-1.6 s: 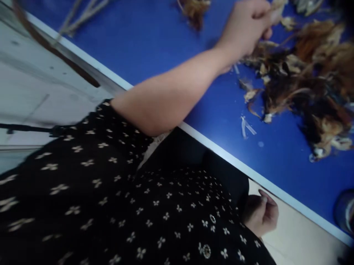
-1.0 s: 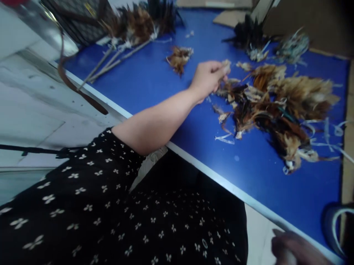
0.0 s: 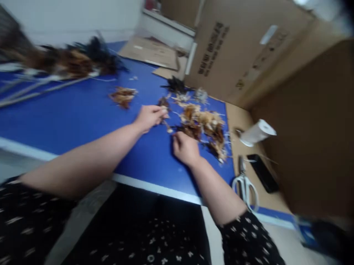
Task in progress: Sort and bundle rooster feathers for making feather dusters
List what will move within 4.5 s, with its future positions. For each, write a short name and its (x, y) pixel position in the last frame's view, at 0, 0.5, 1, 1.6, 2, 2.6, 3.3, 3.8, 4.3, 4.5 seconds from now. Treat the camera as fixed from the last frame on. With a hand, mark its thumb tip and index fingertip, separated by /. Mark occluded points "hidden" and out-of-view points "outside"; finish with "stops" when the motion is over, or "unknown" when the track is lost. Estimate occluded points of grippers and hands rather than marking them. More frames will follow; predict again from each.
small reddish-brown feather bunch: (164, 113) (163, 112) (163, 108) (154, 109) (156, 111) (160, 110) (160, 110) (172, 86) (202, 92) (193, 100)
left hand: (170, 112)/(168, 115) (167, 111)/(167, 114) (168, 107)/(165, 111) (163, 104)/(160, 110) (159, 107)/(159, 111) (164, 108)/(163, 114) (168, 105)/(162, 113) (176, 69)/(174, 81) (209, 79)/(206, 91) (203, 91)/(196, 105)
right hand: (170, 140)/(174, 138) (167, 143)/(170, 138) (180, 130)/(183, 126) (175, 135)/(179, 129) (174, 134)/(178, 128) (175, 133)/(179, 127) (176, 133)/(181, 128) (217, 97)/(213, 95) (245, 53)/(235, 66) (203, 78)/(201, 83)

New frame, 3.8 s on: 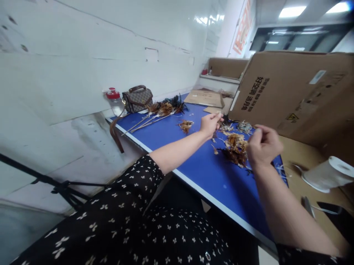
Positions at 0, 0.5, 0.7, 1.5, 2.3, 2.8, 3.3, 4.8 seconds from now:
small reddish-brown feather bunch: (221, 121) (246, 125) (237, 130) (226, 146) (222, 143) (211, 126) (213, 130) (217, 145)
left hand: (225, 111)/(222, 117) (251, 117)/(248, 124) (246, 124)/(239, 134) (231, 141)/(226, 150) (228, 136)/(224, 145) (213, 122)/(213, 124) (214, 128)/(216, 133) (224, 140)/(220, 144)
right hand: (259, 128)/(255, 127) (279, 102)/(273, 109) (246, 116)/(244, 119) (226, 139)/(226, 144) (223, 138)/(219, 139) unknown

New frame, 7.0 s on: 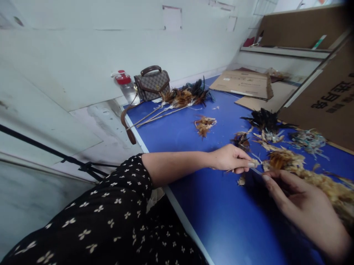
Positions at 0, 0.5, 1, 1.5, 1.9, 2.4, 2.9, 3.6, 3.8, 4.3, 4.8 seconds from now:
small reddish-brown feather bunch: (249, 165) (254, 187) (245, 177) (251, 177) (252, 171) (245, 174) (245, 177) (248, 165) (248, 166) (254, 187) (253, 170)
left hand: (264, 171)/(250, 171) (259, 190)/(254, 192) (249, 171)/(247, 177) (257, 178)/(255, 178) (260, 171)/(254, 172) (263, 171)/(254, 169) (258, 178)/(249, 180) (254, 167)/(254, 169) (253, 168)/(251, 171) (252, 189)/(247, 188) (257, 172)/(250, 172)
right hand: (263, 179)/(262, 179) (261, 178)/(260, 182) (252, 181)/(248, 185) (259, 176)/(258, 178) (253, 176)/(251, 180) (258, 183)/(253, 184) (252, 182)/(249, 181) (255, 181)/(252, 187) (253, 184)/(248, 186) (259, 180)/(258, 186) (251, 176)/(248, 182)

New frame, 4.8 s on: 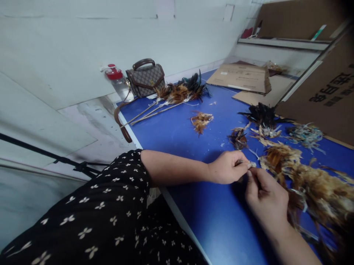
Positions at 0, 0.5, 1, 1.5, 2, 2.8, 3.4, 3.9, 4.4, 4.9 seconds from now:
small reddish-brown feather bunch: (250, 166) (249, 165) (245, 169) (249, 171) (252, 168) (247, 183) stops
left hand: (254, 168)/(247, 168) (266, 160)/(249, 162) (267, 165)/(249, 165) (255, 172)/(259, 168) (266, 164)/(248, 160) (258, 173)/(255, 174) (261, 183)/(251, 170) (260, 193)/(250, 176) (259, 190)/(253, 174) (257, 186)/(248, 171)
right hand: (248, 173)/(245, 178) (253, 171)/(257, 166) (246, 172)/(246, 175) (255, 171)/(252, 178) (257, 169)/(258, 165) (253, 170)/(251, 171) (255, 175)/(256, 181) (253, 177)/(254, 180) (255, 176)/(255, 176) (255, 177)/(257, 180)

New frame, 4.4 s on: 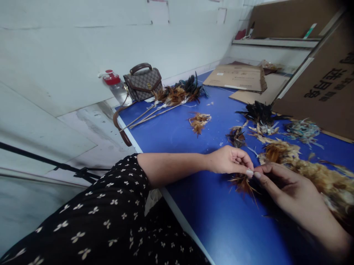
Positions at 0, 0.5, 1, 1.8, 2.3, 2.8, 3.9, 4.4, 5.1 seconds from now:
small reddish-brown feather bunch: (244, 182) (245, 181) (237, 181) (246, 168) (246, 175) (237, 180) (236, 172) (211, 116) hidden
left hand: (258, 187)/(252, 171) (255, 183)/(247, 169) (254, 184)/(246, 172) (252, 165)/(246, 168) (252, 168)/(242, 166) (263, 178)/(246, 171) (253, 168)/(246, 160) (212, 114)/(209, 108) (233, 143)/(236, 146)
right hand: (253, 173)/(254, 173) (254, 174)/(256, 177) (253, 170)/(253, 169) (253, 168)/(253, 161) (257, 170)/(259, 175) (249, 173)/(255, 183) (258, 171)/(261, 163) (257, 173)/(258, 162) (253, 174)/(252, 166)

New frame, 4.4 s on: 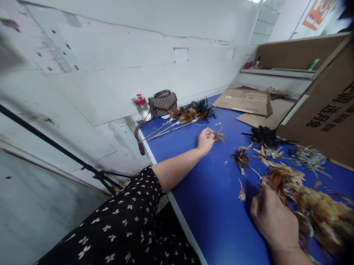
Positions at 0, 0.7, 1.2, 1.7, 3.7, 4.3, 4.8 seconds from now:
small dark brown feather bunch: (241, 158) (240, 162) (254, 179) (260, 183) (251, 186) (253, 182) (249, 175)
left hand: (219, 135)/(216, 129) (237, 163)/(240, 166) (257, 181)/(246, 178) (250, 178)/(248, 180) (210, 132)/(208, 129) (255, 187)/(257, 185) (249, 176)/(246, 183)
right hand: (259, 195)/(259, 184) (255, 195)/(254, 187) (259, 186)/(258, 184) (272, 184)/(269, 185) (268, 185)/(267, 194) (263, 184)/(259, 180) (259, 185)/(255, 179)

